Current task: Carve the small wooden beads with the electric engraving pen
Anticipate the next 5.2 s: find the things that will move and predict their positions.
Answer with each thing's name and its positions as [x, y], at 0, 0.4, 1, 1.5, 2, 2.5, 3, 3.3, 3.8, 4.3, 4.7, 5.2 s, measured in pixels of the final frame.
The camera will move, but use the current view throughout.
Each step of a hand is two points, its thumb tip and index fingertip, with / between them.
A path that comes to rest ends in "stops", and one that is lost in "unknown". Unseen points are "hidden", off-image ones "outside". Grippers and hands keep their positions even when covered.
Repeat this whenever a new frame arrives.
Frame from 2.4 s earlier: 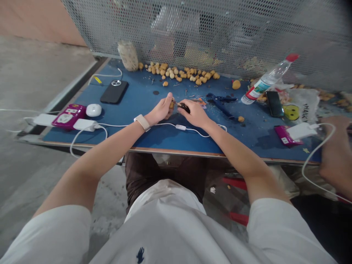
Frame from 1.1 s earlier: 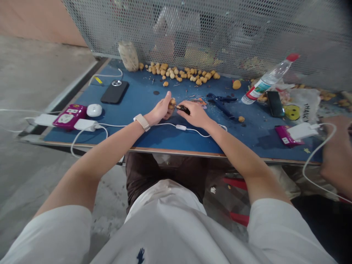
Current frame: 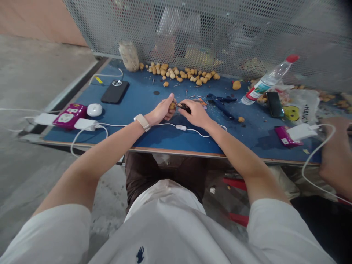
small tan wooden bead: [173, 106] [172, 107] [173, 105] [173, 106] [172, 106] [172, 107] [171, 104] [178, 117] [181, 120] [180, 118] [177, 113] [168, 97]
black electric engraving pen: [185, 108] [185, 108] [185, 107] [185, 107] [186, 109] [186, 108] [187, 107] [195, 99] [196, 98] [196, 99] [195, 100] [187, 104]
left hand: [175, 85]/[172, 104] [177, 84]/[171, 105] [177, 84]/[172, 105] [177, 83]/[172, 106] [177, 86]/[172, 107] [179, 83]/[172, 107] [177, 84]/[172, 104] [181, 130]/[179, 121] [185, 128]/[182, 126] [184, 127]/[181, 126] [186, 119]/[180, 117] [180, 98]/[174, 98]
right hand: [177, 109]/[176, 109] [176, 110]/[176, 109] [177, 109]/[177, 108] [177, 109]/[177, 108] [177, 110]/[177, 102] [177, 109]/[178, 108] [177, 106]/[179, 109] [188, 95]/[186, 101] [189, 93]/[188, 100] [189, 93]/[187, 101] [187, 95]/[186, 102] [178, 103]/[177, 99]

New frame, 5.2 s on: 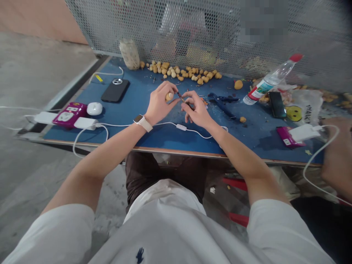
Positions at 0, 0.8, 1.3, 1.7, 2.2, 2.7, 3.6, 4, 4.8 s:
small tan wooden bead: [169, 96] [169, 97] [168, 97] [169, 99] [169, 99] [168, 99] [180, 121] [179, 118] [172, 100]
left hand: [181, 97]/[175, 97] [180, 96]/[171, 99] [179, 96]/[170, 100] [178, 97]/[171, 101] [180, 97]/[172, 100] [180, 98]/[172, 101] [182, 128]/[182, 127] [182, 125]/[182, 126] [187, 109]/[175, 107]
right hand: [179, 102]/[179, 99] [178, 104]/[178, 99] [179, 105]/[177, 98] [179, 105]/[178, 99] [179, 104]/[178, 97] [179, 105]/[176, 97] [186, 98]/[182, 90] [183, 102]/[184, 94] [182, 107]/[181, 100]

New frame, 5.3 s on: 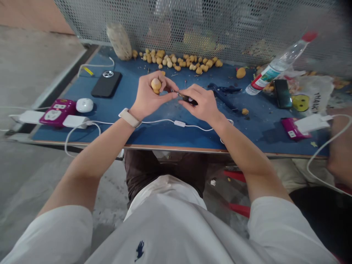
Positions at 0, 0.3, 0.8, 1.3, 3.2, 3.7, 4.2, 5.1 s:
small tan wooden bead: [156, 85] [155, 84] [155, 84] [154, 83] [164, 93] stops
left hand: [180, 96]/[159, 91] [181, 99]/[156, 92] [182, 96]/[156, 92] [181, 94]/[155, 92] [179, 103]/[164, 98] [179, 102]/[164, 98] [179, 100]/[164, 96] [179, 104]/[164, 94]

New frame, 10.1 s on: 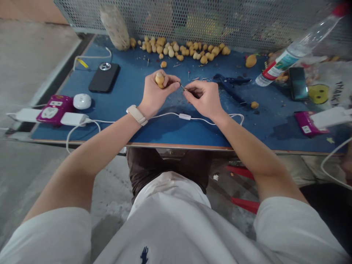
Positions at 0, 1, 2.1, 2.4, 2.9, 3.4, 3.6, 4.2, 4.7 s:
small tan wooden bead: [159, 78] [164, 83] [159, 77] [160, 78] [160, 80] [158, 79] [161, 80] [176, 96] [176, 96]
black electric engraving pen: [195, 92] [197, 95] [199, 92] [198, 91] [197, 91] [203, 87] [205, 83] [202, 68] [191, 71]
left hand: [180, 85]/[161, 86] [186, 87]/[165, 87] [181, 86]/[161, 84] [180, 89]/[161, 86] [184, 90]/[161, 88] [180, 86]/[159, 85] [183, 88]/[163, 87] [179, 104]/[176, 102] [178, 102]/[175, 100]
right hand: [176, 92]/[181, 94] [176, 92]/[182, 95] [179, 90]/[182, 86] [177, 88]/[181, 90] [176, 90]/[180, 88] [182, 86]/[185, 86] [185, 81]/[190, 83] [197, 75]/[194, 72] [184, 76]/[182, 76]

